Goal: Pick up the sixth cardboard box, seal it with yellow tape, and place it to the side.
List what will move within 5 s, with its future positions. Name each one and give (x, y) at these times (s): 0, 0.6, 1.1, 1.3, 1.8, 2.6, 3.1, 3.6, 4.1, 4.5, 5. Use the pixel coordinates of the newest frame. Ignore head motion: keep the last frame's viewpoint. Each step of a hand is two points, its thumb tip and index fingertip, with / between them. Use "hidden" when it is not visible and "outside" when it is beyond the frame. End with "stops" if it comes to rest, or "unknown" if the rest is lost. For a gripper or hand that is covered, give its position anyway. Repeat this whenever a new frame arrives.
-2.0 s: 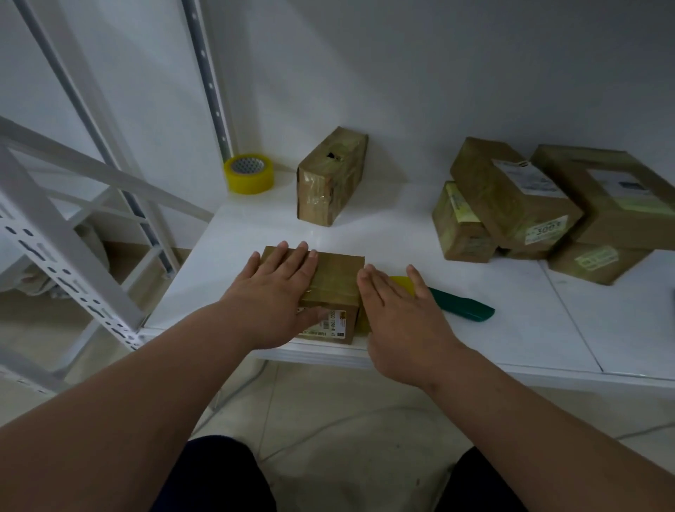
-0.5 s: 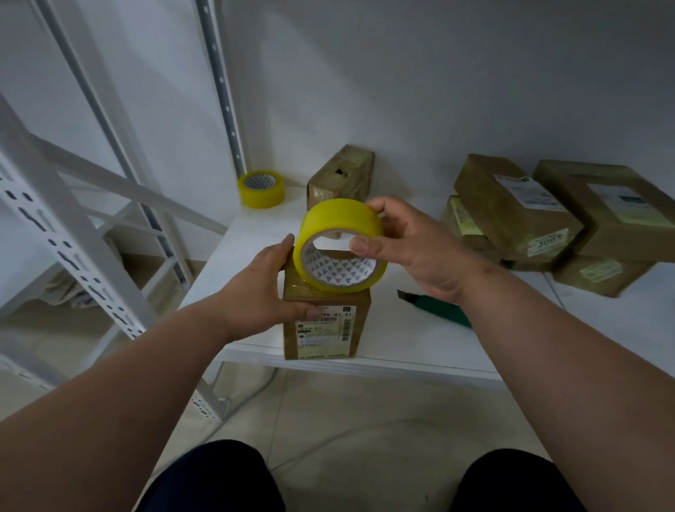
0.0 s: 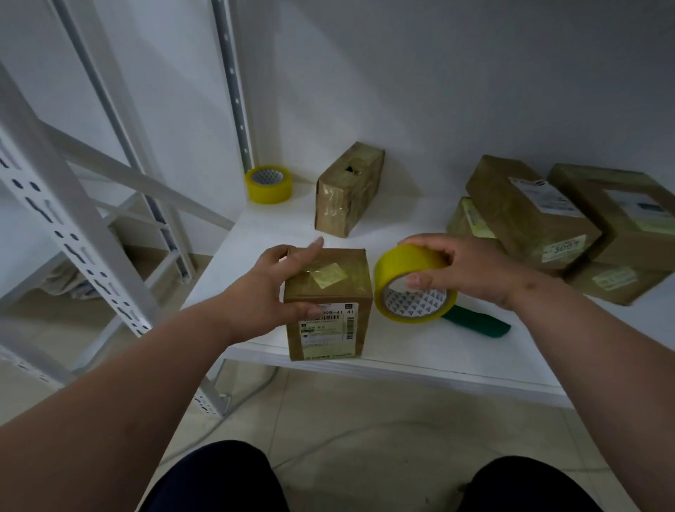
small cardboard box with white label: (328, 301) (345, 296) (351, 327) (350, 328) (343, 316) (350, 312) (350, 312) (345, 284) (354, 266) (358, 257) (358, 256)
yellow tape roll: (415, 283) (403, 252) (325, 270) (340, 272) (448, 301) (443, 313) (443, 313) (395, 338) (377, 327) (371, 319) (373, 329)
left hand: (319, 309)/(321, 237) (352, 301)/(339, 211) (331, 340)/(316, 270) (323, 345)/(317, 276) (312, 342)/(302, 262) (329, 338)/(343, 268) (342, 328)/(347, 277) (301, 287)/(328, 251) (356, 273)/(334, 232) (348, 264)/(345, 235) (347, 259)/(336, 233)
right hand: (406, 279)/(395, 239) (414, 249)/(406, 207) (342, 268)/(342, 243) (361, 268)/(352, 239) (437, 297)/(416, 268) (362, 352)/(353, 277) (371, 344)/(371, 280) (390, 348)/(387, 287) (374, 337)/(372, 328) (375, 328)/(366, 331) (376, 319)/(372, 335)

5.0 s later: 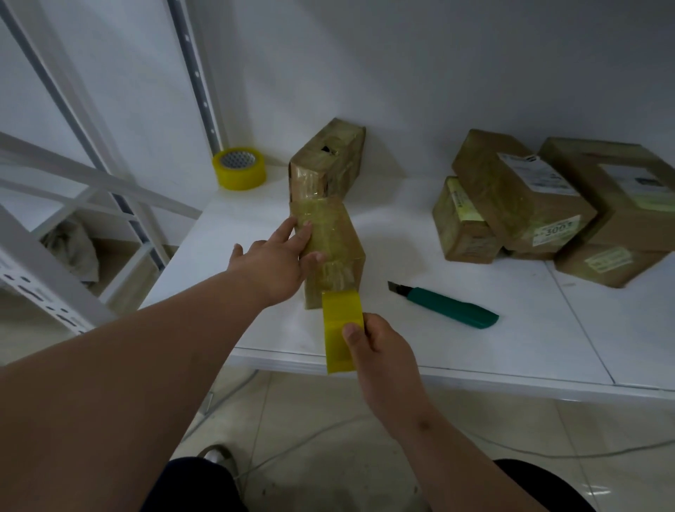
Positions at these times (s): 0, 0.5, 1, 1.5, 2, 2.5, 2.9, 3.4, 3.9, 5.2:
yellow tape roll: (343, 331) (345, 329) (344, 328) (345, 329) (346, 329) (344, 331) (345, 333) (346, 334) (337, 329) (279, 336)
green utility knife: (445, 305) (445, 305) (417, 303) (380, 281) (356, 283) (410, 282) (399, 300) (452, 319) stops
left hand: (318, 250)/(307, 221) (349, 310)/(324, 288) (345, 313)/(324, 288) (347, 312)/(322, 284) (348, 314)/(332, 286) (348, 316)/(335, 290) (348, 322)/(335, 292) (347, 322)/(334, 290) (348, 338)/(340, 282) (237, 286)/(234, 291)
right hand: (349, 318)/(344, 336) (364, 313)/(346, 307) (430, 313)/(427, 295) (390, 272)/(374, 271) (372, 277)/(358, 277) (428, 276)/(416, 278) (395, 293)/(392, 278) (340, 287)/(342, 290) (349, 293)/(343, 301) (261, 340)/(283, 286)

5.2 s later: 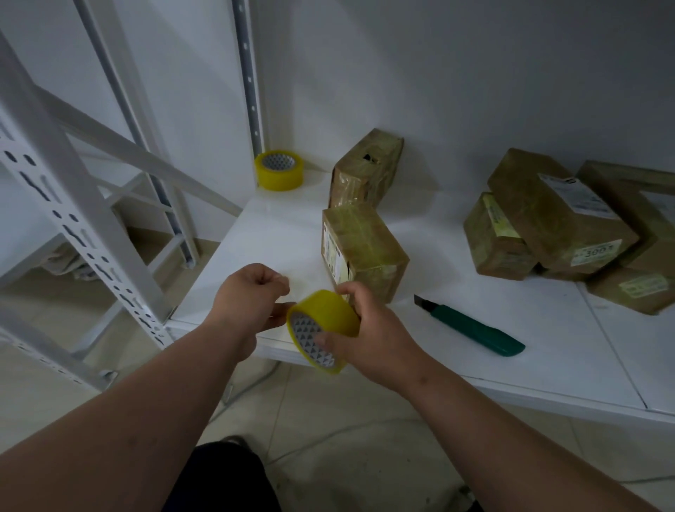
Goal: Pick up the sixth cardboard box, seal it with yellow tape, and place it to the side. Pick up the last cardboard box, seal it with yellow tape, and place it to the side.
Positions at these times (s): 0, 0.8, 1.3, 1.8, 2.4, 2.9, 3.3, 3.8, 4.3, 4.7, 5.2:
small cardboard box with white label: (364, 251) (364, 251) (357, 251) (357, 248) (411, 258) (558, 142) (597, 172) (619, 177) stops
yellow tape roll: (322, 331) (288, 299) (304, 295) stops
green utility knife: (470, 326) (470, 326) (470, 326) (470, 326) (470, 326) (470, 326) (470, 326) (470, 326) (470, 326) (507, 333) (513, 316)
long cardboard box with torn hole: (366, 171) (366, 171) (366, 171) (366, 171) (366, 171) (366, 171) (366, 171) (371, 171) (370, 179) (392, 219) (438, 286)
left hand: (284, 281)/(282, 285) (253, 293)/(247, 276) (356, 252)/(345, 222) (368, 271)/(356, 249) (417, 276)/(410, 241) (536, 223)/(514, 174) (473, 228)/(461, 185) (379, 195)/(354, 156) (376, 188)/(359, 174) (402, 222)/(374, 205) (418, 311)/(400, 256)
right hand: (312, 333)/(331, 284) (286, 304)/(297, 257) (370, 271)/(364, 249) (374, 276)/(374, 234) (401, 299)/(432, 236) (545, 217)/(607, 142) (592, 214)/(594, 173) (463, 218)/(450, 202) (416, 233)/(403, 217) (443, 319)/(426, 297) (509, 320)/(504, 288)

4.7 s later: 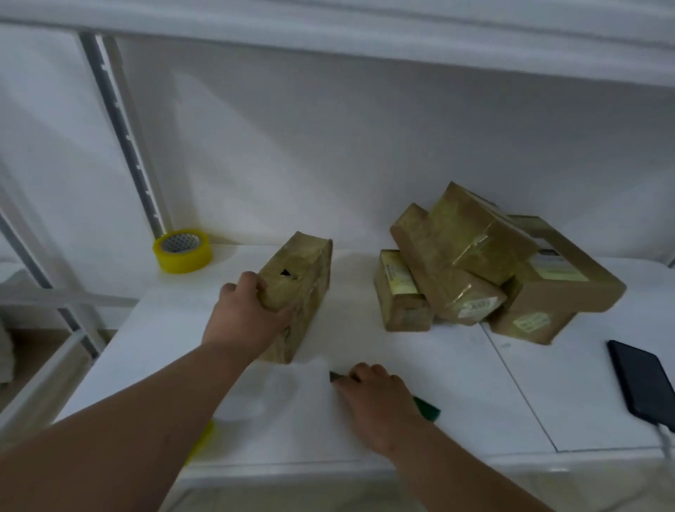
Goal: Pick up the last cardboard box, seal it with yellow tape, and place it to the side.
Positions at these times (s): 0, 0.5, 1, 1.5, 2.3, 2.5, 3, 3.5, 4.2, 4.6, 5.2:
yellow tape roll: (202, 439) (202, 439) (202, 439) (202, 439) (202, 439) (202, 439) (202, 439) (202, 439) (182, 415) (163, 399) (138, 379)
green utility knife: (413, 404) (412, 388) (491, 464) stops
long cardboard box with torn hole: (292, 296) (337, 367) (328, 392) (329, 384) (328, 376) (326, 381) (309, 389) (320, 405) (329, 403) (328, 401) (322, 410)
left hand: (294, 304)/(266, 289) (306, 413)/(287, 348) (289, 440)/(294, 335) (302, 409)/(319, 350) (321, 406)/(319, 341) (318, 398)/(316, 338) (301, 415)/(291, 337) (276, 429)/(300, 344) (141, 427)/(150, 376) (124, 404)/(127, 377) (53, 346)/(85, 341)
right hand: (355, 397)/(337, 373) (414, 388)/(406, 353) (347, 428)/(328, 361) (350, 427)/(326, 359) (340, 417)/(323, 341) (340, 407)/(322, 339) (321, 387)/(321, 331) (325, 436)/(331, 339) (222, 428)/(219, 366) (167, 435)/(175, 366) (133, 383)/(175, 339)

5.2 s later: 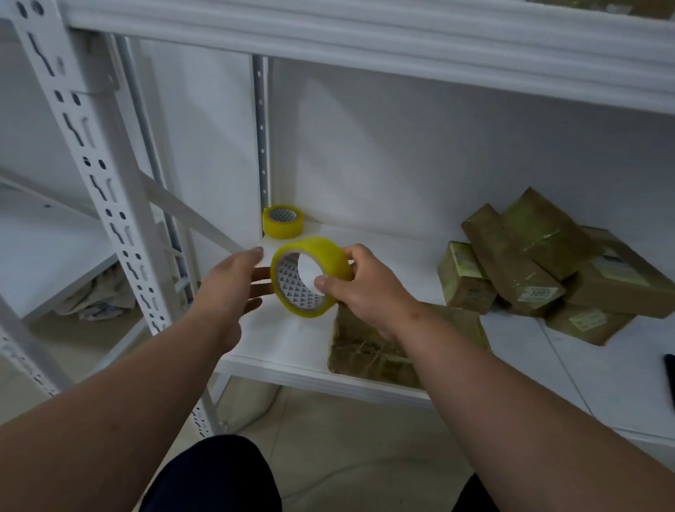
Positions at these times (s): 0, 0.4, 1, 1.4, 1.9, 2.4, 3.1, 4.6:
yellow tape roll: (311, 277) (357, 264) (459, 282) (522, 324) (538, 336) (533, 341) (521, 351) (530, 334)
left hand: (261, 249)/(269, 253) (313, 286)/(326, 313) (327, 265)/(331, 267) (325, 280)/(326, 281) (333, 293)/(339, 301) (336, 288)/(336, 296) (339, 294)/(321, 281) (389, 346)/(386, 295)
right hand: (312, 276)/(330, 258) (374, 269)/(377, 247) (467, 276)/(459, 241) (493, 312)/(497, 283) (493, 325)/(478, 294) (489, 327)/(474, 308) (480, 325)/(482, 325) (471, 363)/(450, 313)

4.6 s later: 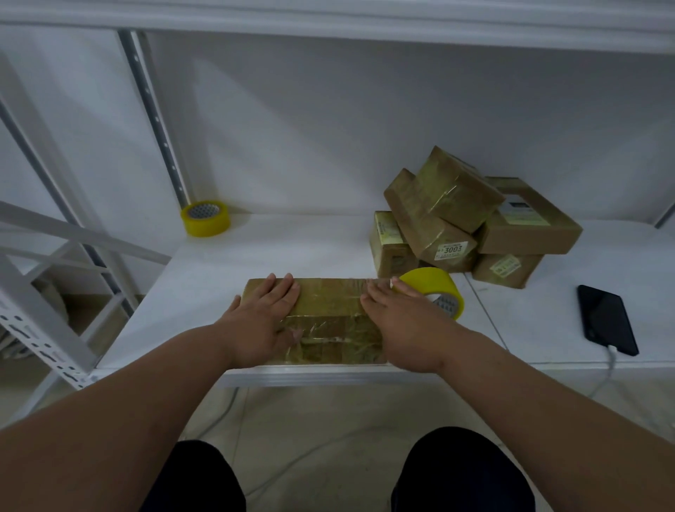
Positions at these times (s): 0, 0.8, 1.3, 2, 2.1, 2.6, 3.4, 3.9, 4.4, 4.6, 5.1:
yellow tape roll: (432, 292) (413, 310) (373, 227) (356, 209) (385, 221) (376, 267) (321, 221) (263, 243) (319, 284) (354, 286) (372, 295)
long cardboard box with torn hole: (322, 321) (310, 325) (310, 296) (299, 294) (298, 294) (289, 293) (314, 306) (288, 318) (275, 328) (271, 330) (272, 332)
left hand: (301, 329)/(296, 278) (325, 331)/(313, 263) (338, 292)/(329, 225) (299, 283)/(286, 220) (291, 286)/(278, 221) (264, 293)/(264, 229) (281, 306)/(275, 237) (253, 312)/(244, 241) (216, 349)/(210, 291) (213, 353)/(206, 296) (214, 356)/(204, 301)
right hand: (382, 331)/(360, 286) (402, 299)/(398, 268) (392, 258)/(386, 226) (370, 220)/(368, 195) (399, 220)/(386, 192) (393, 261)/(363, 227) (333, 247)/(333, 226) (284, 268)/(275, 238) (330, 284)/(312, 247) (364, 283)/(336, 248) (387, 278)/(347, 264)

